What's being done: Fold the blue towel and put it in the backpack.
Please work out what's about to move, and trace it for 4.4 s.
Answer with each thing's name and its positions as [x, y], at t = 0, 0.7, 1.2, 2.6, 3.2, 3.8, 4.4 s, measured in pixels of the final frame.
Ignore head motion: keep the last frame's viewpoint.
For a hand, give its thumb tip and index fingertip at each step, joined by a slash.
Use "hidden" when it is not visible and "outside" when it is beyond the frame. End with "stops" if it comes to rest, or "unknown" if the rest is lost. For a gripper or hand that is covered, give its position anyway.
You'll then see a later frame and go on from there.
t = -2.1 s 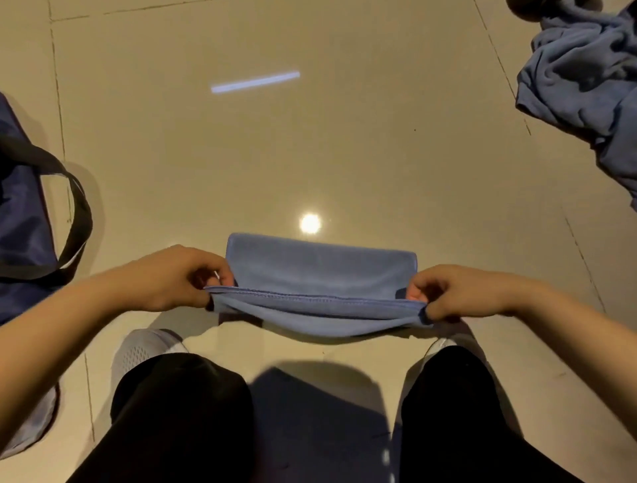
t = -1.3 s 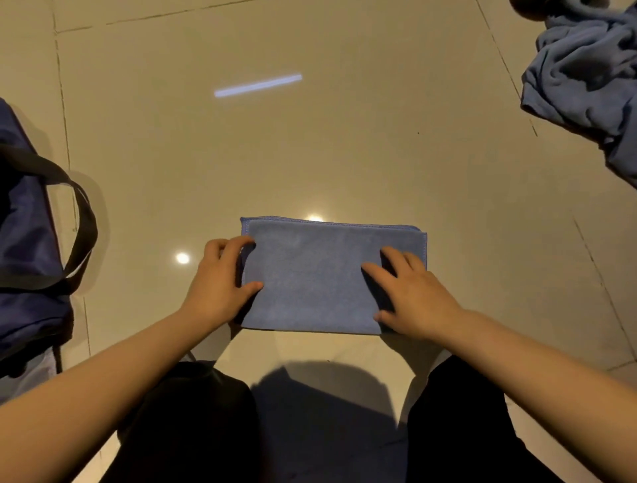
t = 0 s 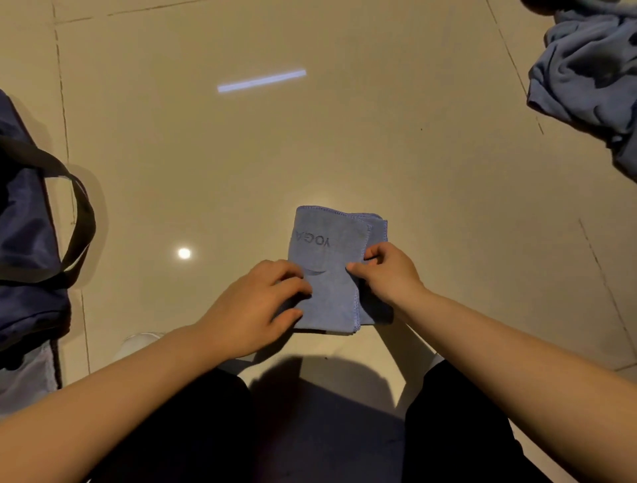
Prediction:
blue towel: [335, 269] [344, 267] [369, 272] [378, 243] [401, 267] [364, 264] [396, 240]
left hand: [303, 311]/[309, 292] [320, 329]/[322, 295] [319, 318]/[330, 280] [334, 272]/[342, 250] [341, 251]/[355, 256] [331, 272]/[328, 218] [320, 318]/[320, 251]
right hand: [347, 264]/[363, 263] [374, 257]/[387, 231] [367, 294]/[374, 286] [432, 238]/[426, 223] [447, 193]/[440, 201] [385, 275]/[405, 280] [393, 278]/[393, 226]

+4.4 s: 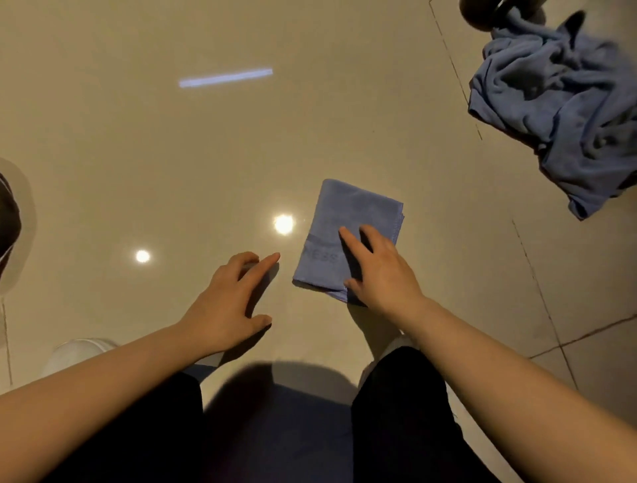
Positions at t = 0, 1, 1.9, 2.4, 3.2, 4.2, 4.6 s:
blue towel: [346, 237] hidden [326, 253] stops
navy duffel backpack: [8, 219] [8, 219] [96, 155] [225, 204] [237, 257] [211, 262] [207, 256]
left hand: [274, 316]/[273, 249] outside [14, 271]/[3, 219] [190, 385]/[225, 338] [188, 247]/[168, 200] outside [174, 209]/[191, 183]
right hand: [346, 275]/[346, 224] outside [96, 210]/[78, 171] [289, 326]/[284, 292] [236, 295]/[251, 235] [259, 158]/[244, 132] [327, 202]/[333, 176]

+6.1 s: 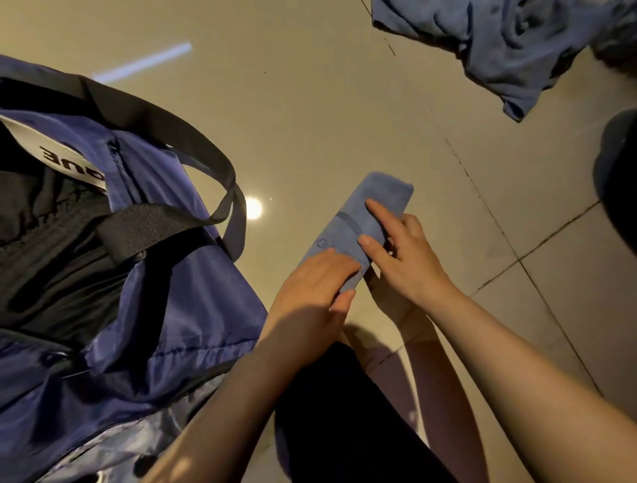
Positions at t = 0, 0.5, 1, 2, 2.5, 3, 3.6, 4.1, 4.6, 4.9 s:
blue towel: [353, 227] [368, 231] [373, 244] outside outside outside outside outside [43, 250] [14, 244]
navy duffel backpack: [105, 269] [105, 269] [105, 269] [125, 270] [49, 245] [60, 252] outside outside outside [27, 276]
left hand: [348, 287]/[352, 263] [385, 255]/[354, 191] [406, 256]/[374, 193] outside outside outside outside outside outside outside
right hand: [363, 236]/[367, 200] [382, 234]/[388, 190] [384, 236]/[385, 204] outside outside outside outside outside outside outside

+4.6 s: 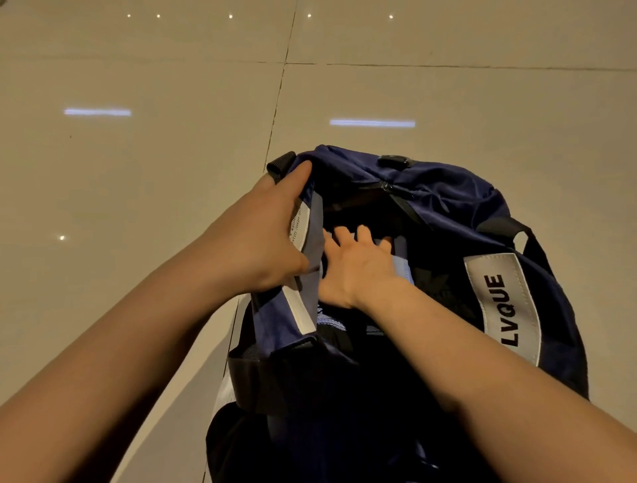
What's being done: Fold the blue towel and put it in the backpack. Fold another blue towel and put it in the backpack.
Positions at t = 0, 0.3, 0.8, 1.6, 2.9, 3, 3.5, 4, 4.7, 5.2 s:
blue towel: [373, 279] [359, 264] [276, 108] [276, 108] [276, 108] [276, 108] [276, 108] hidden hidden hidden
navy duffel backpack: [408, 319] [407, 313] [408, 316] [449, 349] [294, 151] [288, 149] outside stops
left hand: [307, 253]/[308, 150] [294, 240]/[300, 158] [287, 274]/[284, 176] [395, 380]/[394, 291] [261, 187]/[246, 127] [254, 187]/[239, 126] [405, 205]/[405, 190] outside outside outside
right hand: [307, 271]/[318, 222] [313, 282]/[323, 221] [333, 335]/[344, 287] [485, 395]/[520, 308] [304, 227]/[325, 156] [299, 226]/[318, 155] [425, 229]/[438, 178] outside outside outside

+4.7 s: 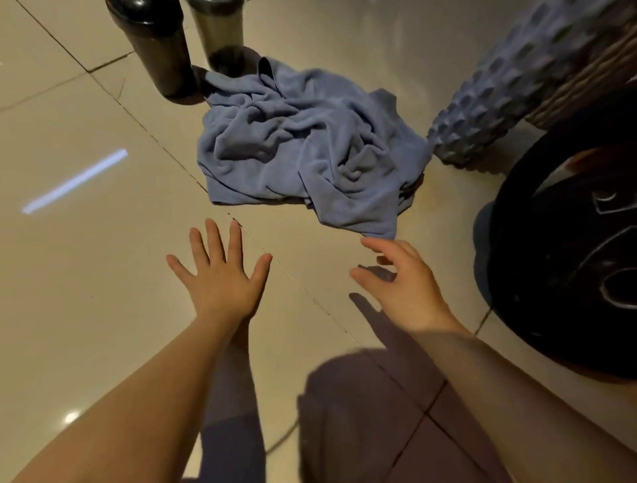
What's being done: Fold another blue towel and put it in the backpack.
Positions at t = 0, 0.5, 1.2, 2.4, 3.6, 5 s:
blue towel: [348, 184] [333, 167] [303, 234] hidden hidden hidden
left hand: [266, 252]/[233, 222] [263, 256]/[232, 229] [250, 257]/[219, 229] unknown
right hand: [353, 269]/[359, 241] [324, 168]/[335, 145] [336, 257]/[331, 239] unknown

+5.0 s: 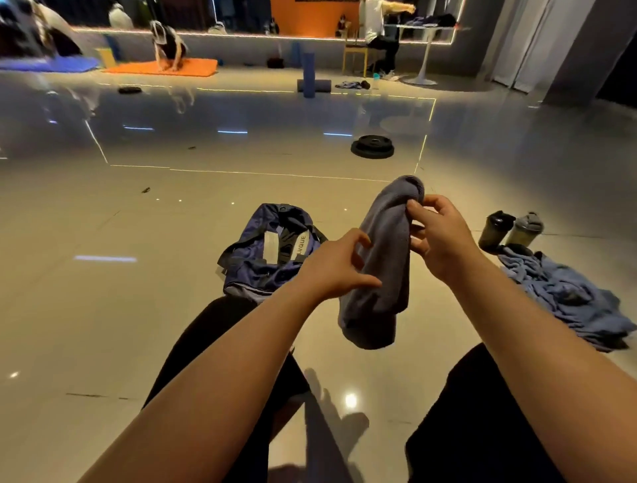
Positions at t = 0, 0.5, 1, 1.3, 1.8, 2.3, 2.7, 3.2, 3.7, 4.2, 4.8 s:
blue towel: [380, 264] [394, 273] [410, 280] [393, 271] [355, 303] [362, 300] [394, 284] [403, 263] [373, 274] [356, 265] [370, 291]
left hand: [384, 281]/[371, 244] [364, 219]/[369, 217] [378, 224]/[383, 223] [357, 212]/[362, 213] [379, 218]/[379, 215] [368, 215]/[360, 205] [388, 250]/[392, 195] [340, 210]/[342, 209] [309, 186]/[312, 184] [282, 182]/[285, 181] [279, 199]/[282, 198]
right hand: [410, 198]/[408, 197] [427, 206]/[423, 212] [449, 212]/[447, 223] [432, 212]/[437, 219] [381, 250]/[382, 250] [370, 273]/[373, 257] [424, 216]/[415, 225] [468, 218]/[460, 231] [436, 233]/[436, 234] [468, 243]/[459, 238] [440, 229]/[438, 228]

